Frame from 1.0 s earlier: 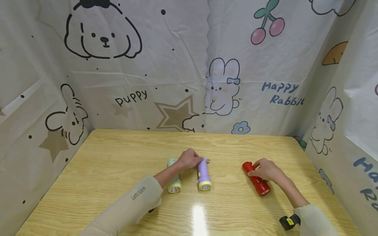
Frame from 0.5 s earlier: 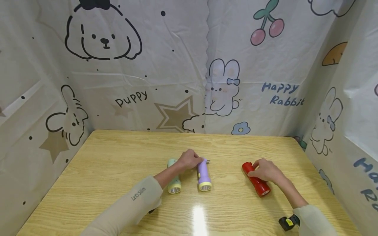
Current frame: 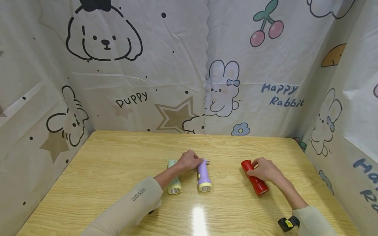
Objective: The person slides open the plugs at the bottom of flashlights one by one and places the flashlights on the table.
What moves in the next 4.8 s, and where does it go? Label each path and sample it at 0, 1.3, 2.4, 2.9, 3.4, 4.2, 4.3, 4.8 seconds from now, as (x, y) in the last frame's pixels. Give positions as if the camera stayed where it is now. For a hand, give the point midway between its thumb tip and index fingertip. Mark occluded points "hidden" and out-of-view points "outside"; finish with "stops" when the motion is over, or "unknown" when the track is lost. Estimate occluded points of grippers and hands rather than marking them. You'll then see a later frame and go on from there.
red flashlight: (255, 178) (252, 168) (249, 163) (248, 162) (247, 161) (244, 161) stops
left hand: (197, 160) (198, 160) (197, 155) (197, 150) (200, 146) (209, 144) (209, 143) (215, 142)
right hand: (245, 169) (243, 160) (242, 154) (241, 152) (241, 152) (238, 153) stops

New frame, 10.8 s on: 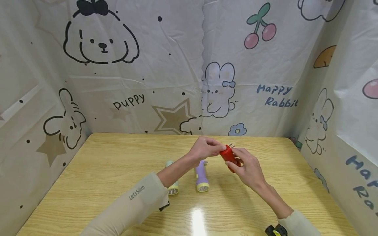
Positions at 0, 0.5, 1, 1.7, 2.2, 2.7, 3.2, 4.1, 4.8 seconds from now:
red flashlight: (230, 159) (229, 159) (228, 160) (229, 161) (231, 163) (231, 165) (231, 167) (232, 172) (230, 173)
left hand: (219, 147) (218, 147) (218, 147) (218, 147) (220, 147) (221, 149) (219, 151) (219, 155) (219, 155)
right hand: (222, 155) (221, 155) (220, 156) (220, 155) (222, 156) (223, 157) (222, 158) (223, 162) (221, 164)

